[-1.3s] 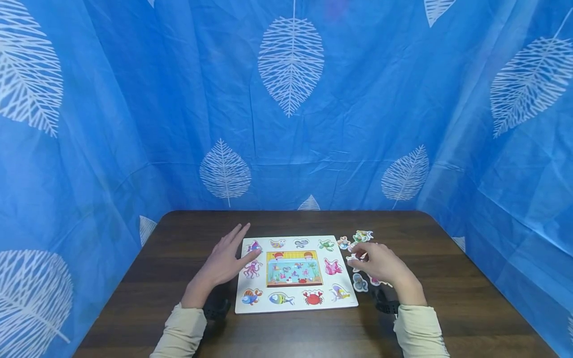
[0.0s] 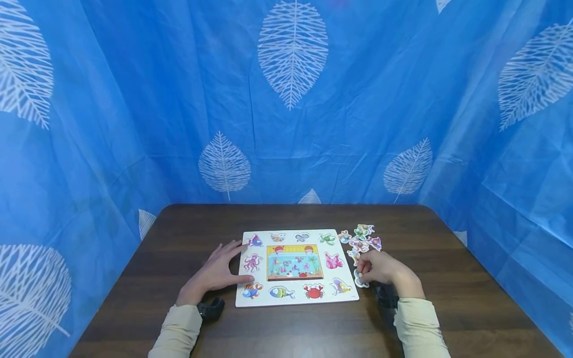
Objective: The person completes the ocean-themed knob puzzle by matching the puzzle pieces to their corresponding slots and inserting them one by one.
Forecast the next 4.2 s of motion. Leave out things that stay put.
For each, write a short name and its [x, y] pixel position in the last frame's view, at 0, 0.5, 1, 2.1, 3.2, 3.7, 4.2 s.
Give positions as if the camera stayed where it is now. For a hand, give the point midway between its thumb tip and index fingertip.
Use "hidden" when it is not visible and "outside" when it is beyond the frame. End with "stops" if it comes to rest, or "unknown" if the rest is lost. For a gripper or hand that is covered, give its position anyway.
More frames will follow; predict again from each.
gray sea creature puzzle piece: [361, 279] [359, 278] [353, 269] [309, 247] [300, 237] stops
right hand: [363, 280] [362, 278] [358, 269] [314, 247] [305, 236] stops

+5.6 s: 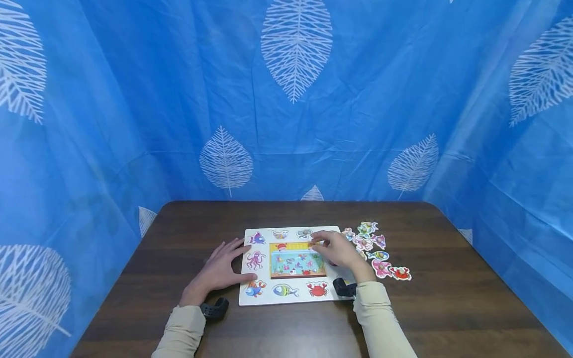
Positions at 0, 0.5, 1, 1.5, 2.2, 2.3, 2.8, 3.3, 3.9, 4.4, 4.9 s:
orange and white sea creature puzzle piece: [362, 255] [360, 255] [358, 256] [357, 255] [351, 249] [346, 246] [329, 243] [311, 240] [290, 238] [281, 236] [277, 235]
right hand: [313, 245] [342, 246] [360, 256] [362, 260] [354, 249] [350, 246] [334, 242] [312, 237] [294, 237] [283, 236] [279, 235]

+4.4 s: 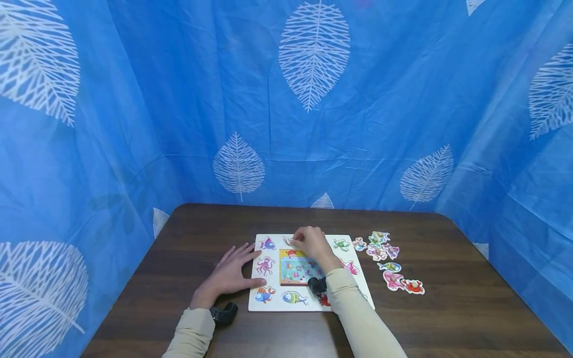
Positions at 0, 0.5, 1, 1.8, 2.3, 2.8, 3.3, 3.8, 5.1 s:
purple fish puzzle piece: [392, 252] [392, 252] [392, 252] [392, 252] [392, 252] [392, 252] [392, 252] [390, 249] [365, 238]
right hand: [293, 242] [289, 241] [288, 242] [304, 238] [320, 238] [338, 240] [360, 237] [387, 244] [372, 238]

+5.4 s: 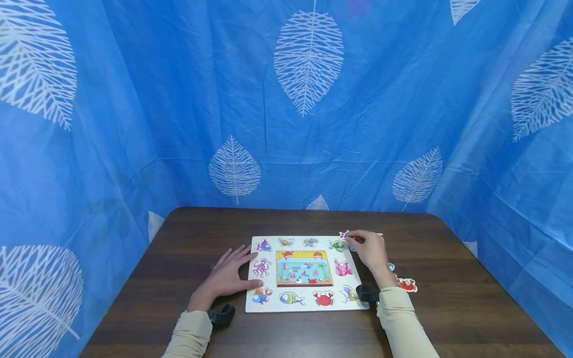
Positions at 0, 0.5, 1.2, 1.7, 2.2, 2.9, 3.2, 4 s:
purple fish puzzle piece: [345, 237] [314, 242] [282, 245] [268, 248] [263, 246] stops
right hand: [350, 238] [317, 242] [286, 247] [273, 250] [268, 248] [263, 246] [262, 246] [267, 248]

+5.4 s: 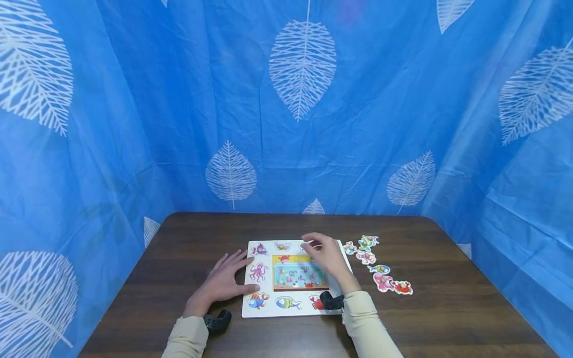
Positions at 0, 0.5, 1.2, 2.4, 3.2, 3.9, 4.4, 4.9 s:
pink octopus puzzle piece: [365, 257] [365, 257] [365, 257] [362, 256] [356, 258] [338, 256] [322, 256] [307, 259]
right hand: [304, 243] [338, 240] [364, 246] [367, 258] [359, 260] [341, 254] [323, 255] [307, 259]

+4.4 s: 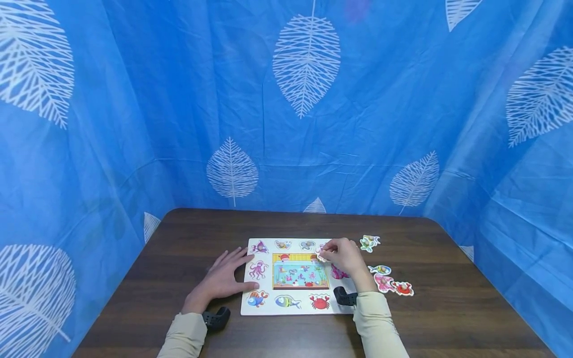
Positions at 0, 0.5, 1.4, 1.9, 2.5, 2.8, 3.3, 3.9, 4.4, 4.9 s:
pink octopus puzzle piece: [323, 256] [308, 258] [272, 267] [257, 271] stops
right hand: [324, 254] [308, 258] [272, 268] [258, 271] [254, 272] [255, 272] [255, 271] [275, 252] [304, 240] [330, 237]

